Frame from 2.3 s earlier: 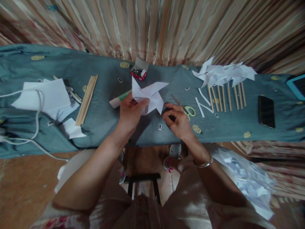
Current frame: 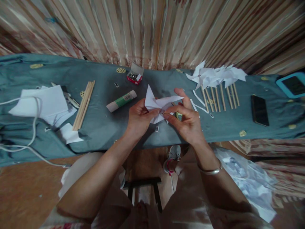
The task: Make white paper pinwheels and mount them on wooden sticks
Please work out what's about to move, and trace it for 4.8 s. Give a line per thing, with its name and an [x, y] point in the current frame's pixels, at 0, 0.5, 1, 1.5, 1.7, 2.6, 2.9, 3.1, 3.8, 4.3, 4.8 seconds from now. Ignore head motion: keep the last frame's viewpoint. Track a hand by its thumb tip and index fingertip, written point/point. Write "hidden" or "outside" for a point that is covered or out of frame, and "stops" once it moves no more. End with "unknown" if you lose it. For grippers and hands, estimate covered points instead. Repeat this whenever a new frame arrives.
white paper pinwheel: [161, 108] [161, 108] [162, 109] [162, 110] [162, 110] [162, 110] [163, 110] [162, 110] [162, 110] [161, 109] [151, 105]
left hand: [162, 110]/[157, 103] [162, 110]/[158, 103] [164, 113]/[160, 105] [164, 113]/[161, 105] [164, 113]/[161, 105] [166, 113]/[162, 106] [165, 114]/[162, 106] [166, 114]/[162, 106] [167, 111]/[162, 105] [162, 110]/[159, 106] [151, 105]/[148, 101]

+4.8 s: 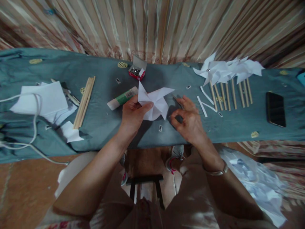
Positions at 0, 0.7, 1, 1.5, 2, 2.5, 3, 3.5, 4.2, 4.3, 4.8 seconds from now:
white paper pinwheel: [154, 103] [158, 105] [160, 106] [160, 106] [160, 107] [161, 107] [160, 106] [151, 101] stops
small metal thumbtack: [168, 112] [164, 113] [164, 109] [163, 109] [163, 109] [163, 109] [166, 114] [168, 119] [168, 119] [168, 119] hidden
left hand: [155, 103]/[151, 98] [159, 105]/[156, 100] [162, 106]/[157, 100] [163, 107]/[158, 101] [163, 108]/[158, 100] [162, 108]/[158, 100] [162, 107]/[157, 99] [151, 103]/[149, 98] stops
right hand: [171, 117]/[171, 119] [163, 116]/[164, 116] [164, 113]/[165, 113] [165, 111]/[166, 113] [164, 111]/[165, 112] [164, 111]/[164, 112] [165, 110]/[164, 111] [179, 106]/[179, 109] [171, 117]/[167, 118] [170, 118]/[166, 118] [165, 123]/[162, 125]

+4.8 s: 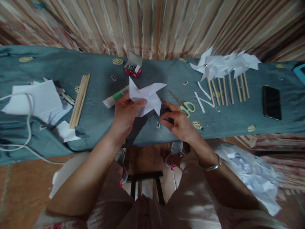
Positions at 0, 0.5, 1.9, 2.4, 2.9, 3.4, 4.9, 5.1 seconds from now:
white paper pinwheel: [147, 99] [149, 99] [157, 100] [158, 101] [167, 105] stops
small metal thumbtack: hidden hidden hidden [176, 111] [169, 108] stops
left hand: [147, 101]/[145, 95] [149, 101]/[147, 96] [156, 103]/[154, 95] [160, 102]/[155, 97] [171, 108]/[166, 105] [173, 109]/[167, 105] [172, 109]/[167, 104] [171, 109]/[167, 104]
right hand: [163, 120]/[160, 122] [171, 119]/[168, 119] [169, 119]/[165, 121] [174, 113]/[174, 113] [170, 111]/[170, 112] stops

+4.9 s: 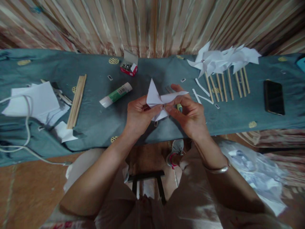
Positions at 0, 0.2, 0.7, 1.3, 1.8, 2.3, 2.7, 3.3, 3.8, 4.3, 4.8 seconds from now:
white paper pinwheel: [162, 104] [162, 104] [162, 104] [162, 105] [161, 104] [158, 105] [157, 107] stops
left hand: [167, 106]/[162, 102] [166, 106]/[162, 102] [166, 107]/[162, 102] [163, 107]/[163, 103] [163, 106]/[161, 103] [160, 106]/[158, 103] [163, 108]/[157, 105] [161, 108]/[158, 106] [158, 109]/[155, 109] [159, 109]/[155, 108] [157, 109]/[154, 106]

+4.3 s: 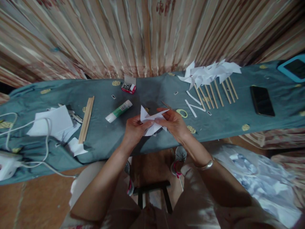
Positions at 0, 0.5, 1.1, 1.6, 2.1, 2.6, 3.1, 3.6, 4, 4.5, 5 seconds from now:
white paper pinwheel: [153, 121] [153, 121] [154, 121] [154, 121] [154, 121] [154, 120] [154, 120] [154, 122] [153, 123] [149, 124] [142, 125]
left hand: [155, 122]/[153, 120] [154, 121]/[152, 119] [155, 121]/[152, 119] [155, 120]/[152, 117] [156, 122]/[153, 117] [157, 122]/[153, 118] [157, 124]/[154, 119] [157, 126]/[154, 120] [155, 125]/[152, 118] [150, 126]/[148, 119] [139, 124]/[138, 118]
right hand: [154, 121]/[157, 111] [154, 120]/[157, 112] [154, 120]/[157, 112] [154, 121]/[158, 112] [154, 122]/[156, 114] [154, 121]/[157, 113] [154, 121]/[156, 114] [153, 123]/[155, 115] [152, 123]/[154, 115] [148, 125]/[151, 117] [142, 127]/[146, 118]

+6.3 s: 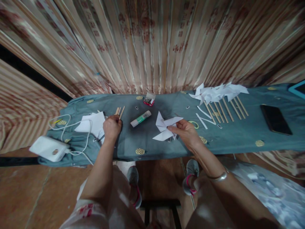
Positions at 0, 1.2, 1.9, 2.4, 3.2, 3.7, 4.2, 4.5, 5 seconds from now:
white paper pinwheel: [167, 128] [183, 133] [181, 131] [179, 132] [180, 134] [177, 130] [171, 132] [163, 141] [163, 142]
wooden stick: hidden [174, 141] [172, 145] [171, 149] [170, 149] [170, 151] [166, 157] [161, 169] [164, 169]
left hand: [119, 120]/[119, 117] [178, 138]/[176, 145] [175, 142]/[173, 148] [171, 146]/[170, 148] [171, 145]/[170, 149] [174, 145]/[173, 150] [173, 151]/[168, 151] [166, 160]/[163, 159] [168, 161]/[164, 161]
right hand: [167, 128]/[169, 122] [187, 136]/[188, 122] [188, 134]/[187, 120] [182, 135]/[183, 122] [185, 140]/[184, 122] [179, 129]/[180, 124] [171, 132]/[171, 127] [163, 141]/[162, 136] [163, 142]/[163, 141]

